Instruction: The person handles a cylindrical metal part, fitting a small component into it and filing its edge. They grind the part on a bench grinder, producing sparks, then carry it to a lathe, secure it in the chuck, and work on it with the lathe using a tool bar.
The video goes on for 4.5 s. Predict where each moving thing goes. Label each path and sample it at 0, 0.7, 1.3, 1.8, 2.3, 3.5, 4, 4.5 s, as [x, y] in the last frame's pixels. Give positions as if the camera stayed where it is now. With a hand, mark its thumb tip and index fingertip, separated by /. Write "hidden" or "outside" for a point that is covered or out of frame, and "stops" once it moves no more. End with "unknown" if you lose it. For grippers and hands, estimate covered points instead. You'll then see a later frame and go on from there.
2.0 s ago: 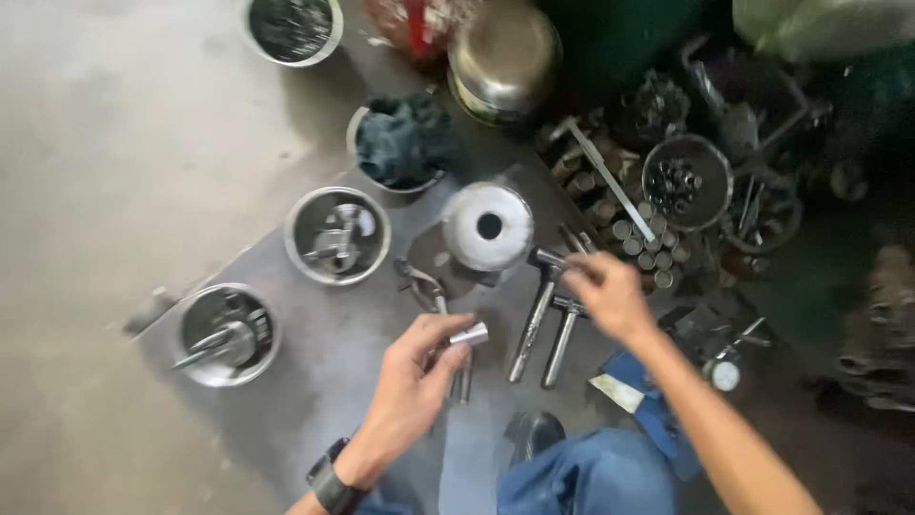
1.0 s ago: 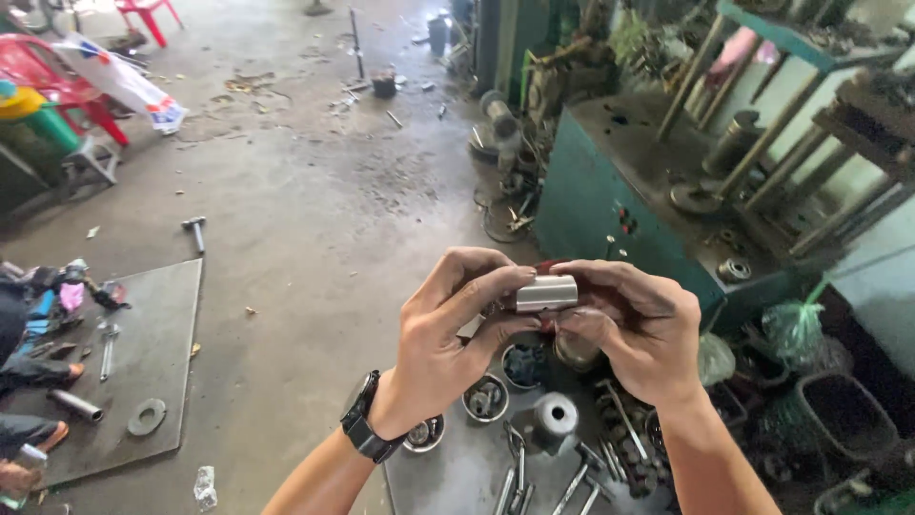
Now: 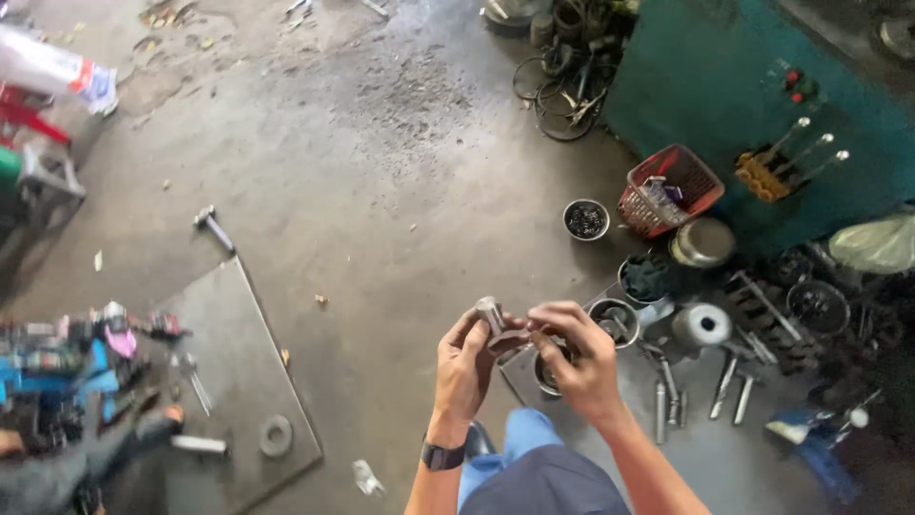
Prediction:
cylindrical steel pin with side hole: [492, 318] [572, 111] [735, 8] [759, 4] [723, 47] [691, 53] [729, 33] [779, 11]
left hand: [482, 322]/[498, 308] [568, 119]/[578, 122] outside/[738, 11] outside/[752, 9] [720, 38]/[716, 45] [690, 43]/[683, 54] [727, 23]/[721, 33] outside/[770, 12]
right hand: [533, 336]/[532, 318] [576, 124]/[596, 108] [791, 11]/[793, 10] outside outside outside outside outside

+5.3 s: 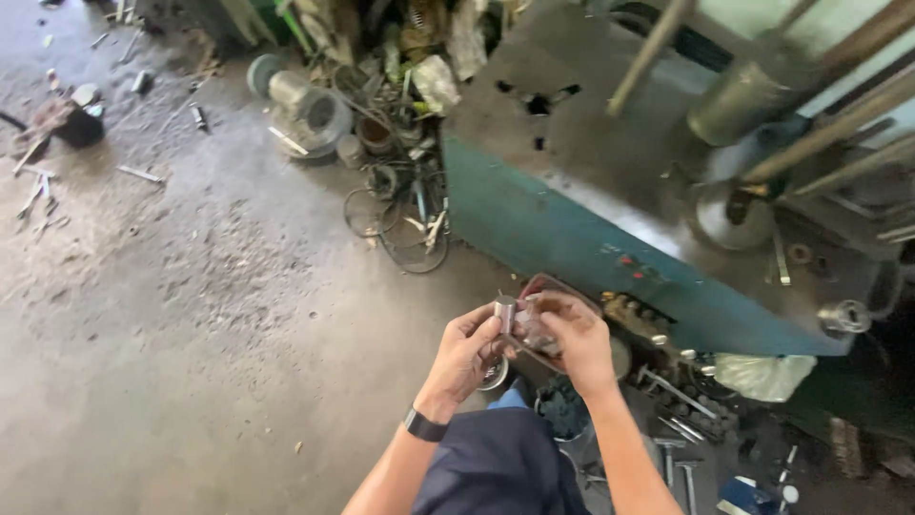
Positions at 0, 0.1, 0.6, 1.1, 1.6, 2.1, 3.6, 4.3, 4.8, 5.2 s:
cylindrical steel pin with side hole: [505, 316] [452, 337] [384, 396] [337, 402] [329, 410] [334, 422] [328, 411] [324, 400] [328, 402] [91, 392]
thin metal needle tool: [530, 330] [481, 344] [411, 397] [361, 413] [343, 417] [352, 424] hidden [353, 400] [345, 404] [346, 419]
left hand: [498, 321]/[517, 307] [445, 338]/[470, 325] [373, 399]/[401, 381] [331, 411]/[342, 394] [335, 426]/[329, 401] [321, 424]/[338, 419] [334, 423]/[327, 404] [332, 412]/[329, 387] [338, 416]/[340, 389] [109, 403]/[81, 371]
right hand: [544, 317]/[541, 301] [488, 347]/[491, 321] [423, 402]/[421, 396] [378, 424]/[376, 418] [356, 427]/[356, 421] [366, 430]/[365, 425] [380, 397]/[377, 399] [362, 401]/[360, 402] [356, 405]/[357, 407] [360, 413]/[358, 418]

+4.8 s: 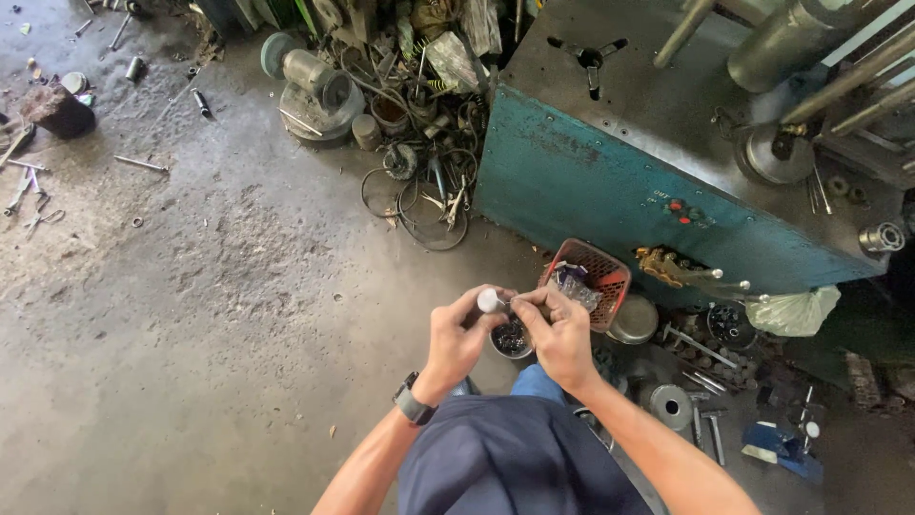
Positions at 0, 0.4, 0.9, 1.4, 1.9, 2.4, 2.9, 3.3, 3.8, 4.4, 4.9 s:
cylindrical steel pin with side hole: [489, 302] [341, 252] outside [64, 386] [260, 285] [418, 269] [503, 288] [502, 288] [502, 289] [510, 304] [501, 308]
thin metal needle tool: [506, 302] [560, 283] [393, 297] [303, 329] [307, 310] [444, 258] [511, 278] [517, 291] [518, 290] [526, 305] [522, 304]
left hand: [500, 314]/[501, 288] [357, 263]/[334, 229] unknown
right hand: [520, 300]/[518, 304] [578, 272]/[575, 279] [424, 288]/[426, 281] [343, 312]/[367, 291] [339, 307]/[337, 306] [468, 258]/[464, 255] [528, 273]/[528, 282] [529, 296]/[529, 289] [530, 287]/[526, 294] [542, 302]/[537, 307] [525, 306]/[522, 313]

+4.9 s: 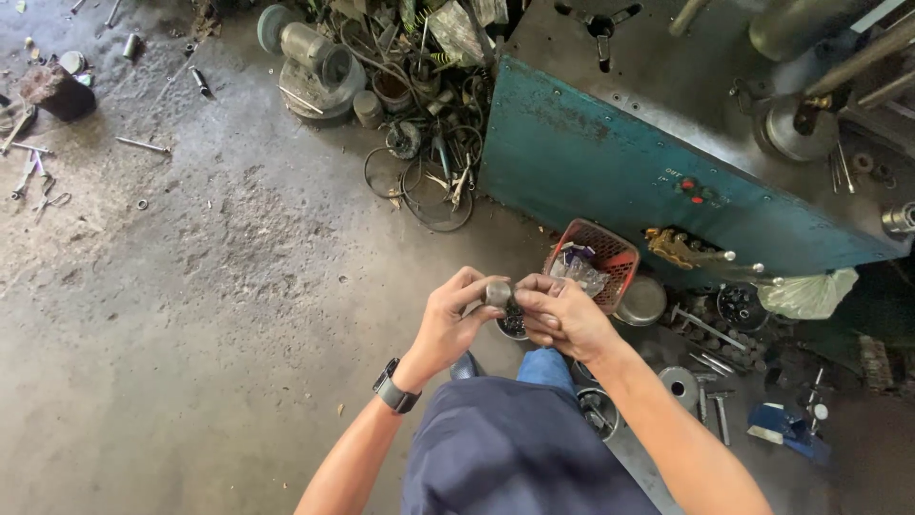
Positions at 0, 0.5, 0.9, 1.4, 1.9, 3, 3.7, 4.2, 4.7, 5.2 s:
cylindrical steel pin with side hole: [497, 295] [496, 287] [491, 290] [449, 267] [466, 272] [488, 293] [487, 280] [222, 308] [99, 352] outside
thin metal needle tool: [519, 290] [514, 289] [509, 290] [533, 280] [504, 281] [505, 295] [482, 287] [461, 280] [349, 319] [217, 385]
left hand: [500, 312]/[506, 283] [503, 305]/[503, 289] [488, 303]/[495, 279] [454, 282]/[450, 247] [462, 288]/[458, 256] [482, 295]/[501, 295] [485, 297]/[493, 276] [253, 320]/[169, 278] [133, 396]/[15, 368] [45, 417]/outside
right hand: [522, 292]/[520, 298] [521, 299]/[521, 289] [516, 290]/[513, 294] [550, 285]/[549, 279] [522, 288]/[525, 278] [519, 293]/[516, 289] [514, 282]/[511, 291] [482, 282]/[478, 271] [382, 312]/[377, 290] [265, 362]/[277, 335]

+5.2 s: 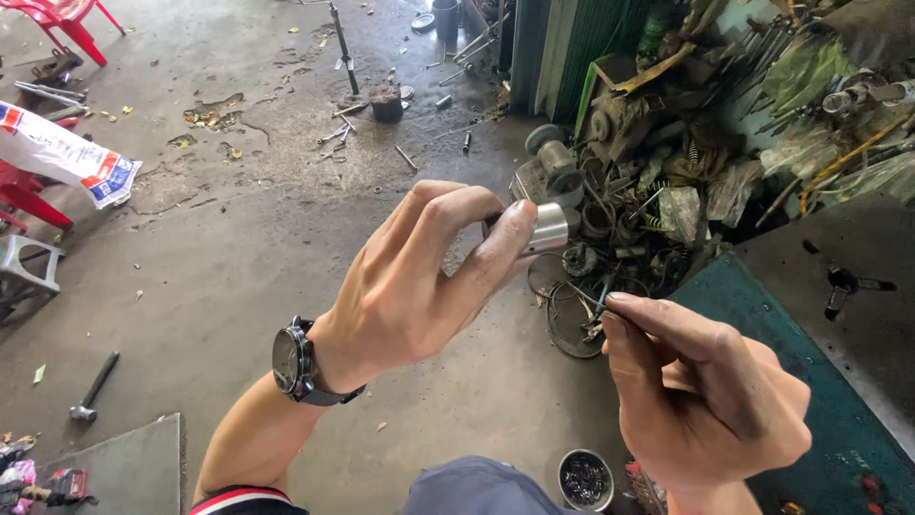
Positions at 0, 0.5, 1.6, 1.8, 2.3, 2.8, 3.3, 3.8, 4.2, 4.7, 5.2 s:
cylindrical steel pin with side hole: [538, 229] [565, 247] [613, 319] [606, 358] [644, 403] [686, 443] outside outside outside outside outside
thin metal needle tool: [588, 296] [600, 303] [618, 331] [623, 362] hidden hidden hidden outside outside outside outside
left hand: [525, 259]/[531, 202] [549, 280]/[550, 221] [598, 341]/[612, 304] [604, 368]/[618, 357] [634, 407]/[655, 392] [682, 450]/[701, 431] outside outside outside outside outside
right hand: [619, 301]/[643, 292] [622, 301]/[648, 294] [628, 339]/[634, 332] [632, 369]/[628, 369] [660, 420]/[652, 424] [694, 463]/[688, 473] outside outside outside outside outside

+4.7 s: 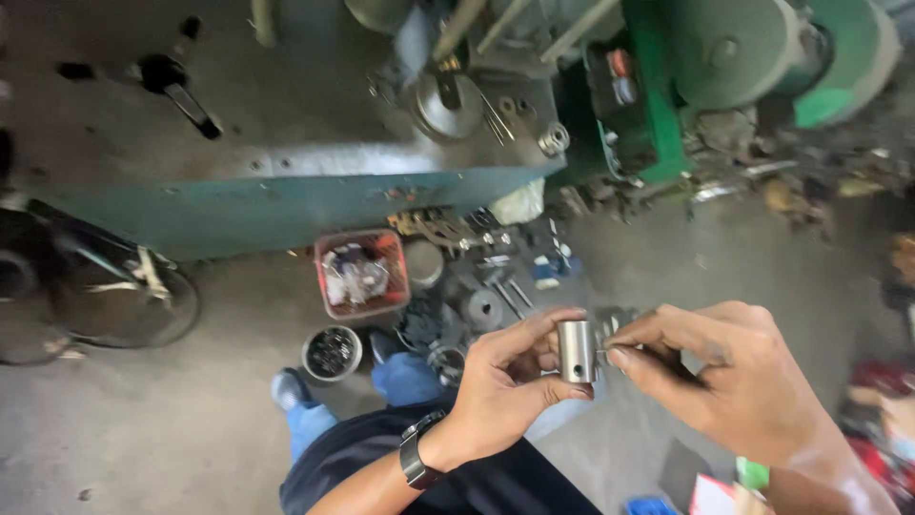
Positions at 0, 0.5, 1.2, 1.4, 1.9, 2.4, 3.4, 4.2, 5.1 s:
cylindrical steel pin with side hole: [576, 352] [544, 401] [546, 401] [529, 385] [477, 381] [488, 412] [526, 422] [530, 416] [526, 299]
thin metal needle tool: [602, 349] [571, 400] [574, 398] [551, 396] [596, 418] [514, 417] [590, 403] [578, 414] [565, 298]
left hand: [586, 395]/[583, 313] [546, 446]/[553, 366] [548, 446]/[561, 376] [531, 413]/[536, 347] [471, 395]/[468, 363] [476, 430]/[477, 399] [512, 433]/[520, 389] [516, 424]/[520, 393] [520, 319]/[524, 273]
right hand: [621, 361]/[623, 345] [592, 409]/[593, 404] [587, 407]/[590, 397] [571, 413]/[569, 400] [629, 428]/[631, 418] [539, 433]/[537, 411] [603, 405]/[599, 404] [593, 420]/[597, 406] [583, 298]/[575, 298]

